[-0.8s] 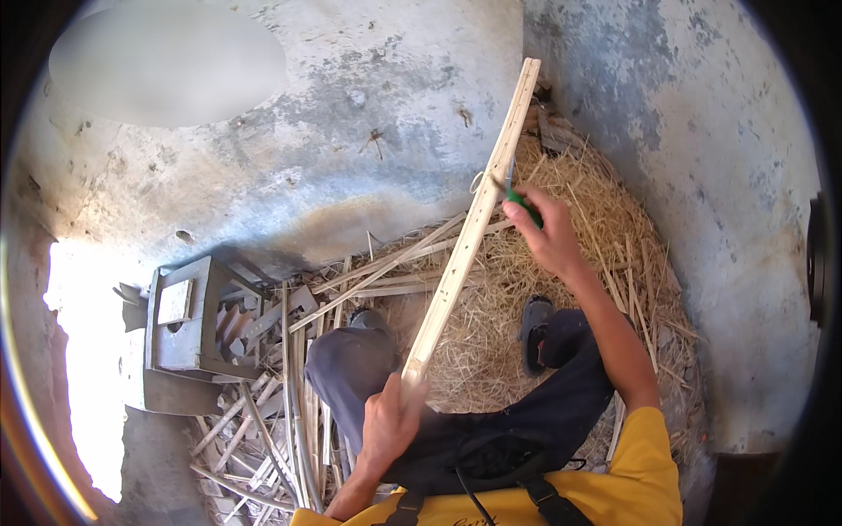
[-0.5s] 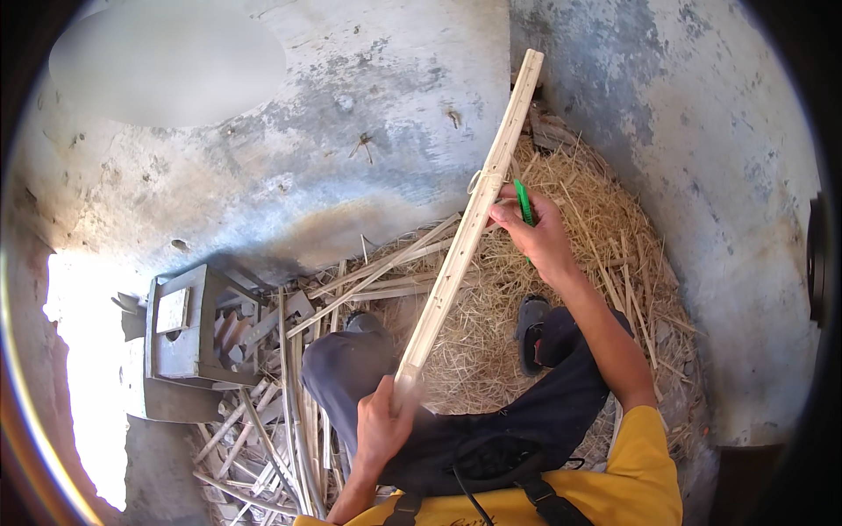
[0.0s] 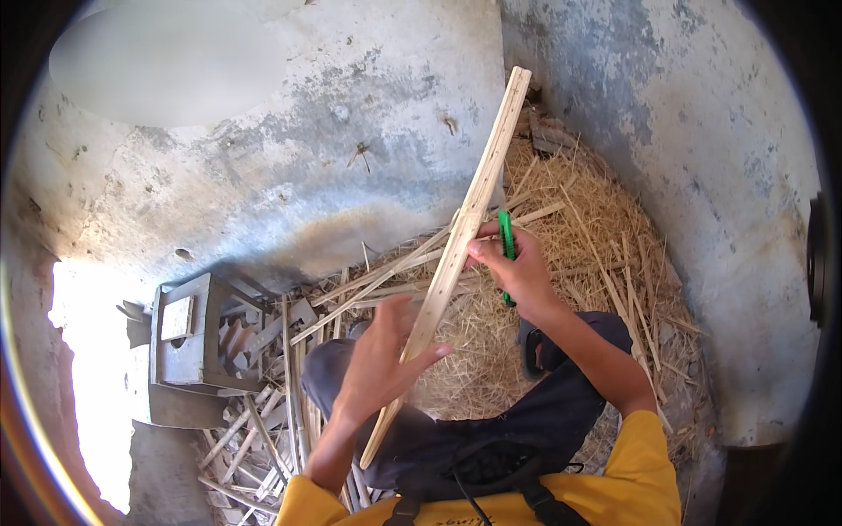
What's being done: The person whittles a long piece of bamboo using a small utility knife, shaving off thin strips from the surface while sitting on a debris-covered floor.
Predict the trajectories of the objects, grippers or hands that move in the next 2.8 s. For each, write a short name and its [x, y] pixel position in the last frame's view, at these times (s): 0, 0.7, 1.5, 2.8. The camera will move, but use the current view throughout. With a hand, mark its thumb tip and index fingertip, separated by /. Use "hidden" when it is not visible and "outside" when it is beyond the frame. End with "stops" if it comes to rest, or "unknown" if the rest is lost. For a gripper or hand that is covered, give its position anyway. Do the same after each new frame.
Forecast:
long bamboo strip: [455, 259] [462, 263] [446, 281] [430, 319]
green utility knife: [508, 242] [495, 244] [470, 279] hidden
left hand: [444, 337]/[413, 306] [458, 297]/[453, 307] [448, 313]/[450, 322] [425, 353]/[419, 359]
right hand: [476, 244]/[473, 239] [489, 252]/[499, 238] [461, 291]/[475, 280] [580, 150]/[577, 162]

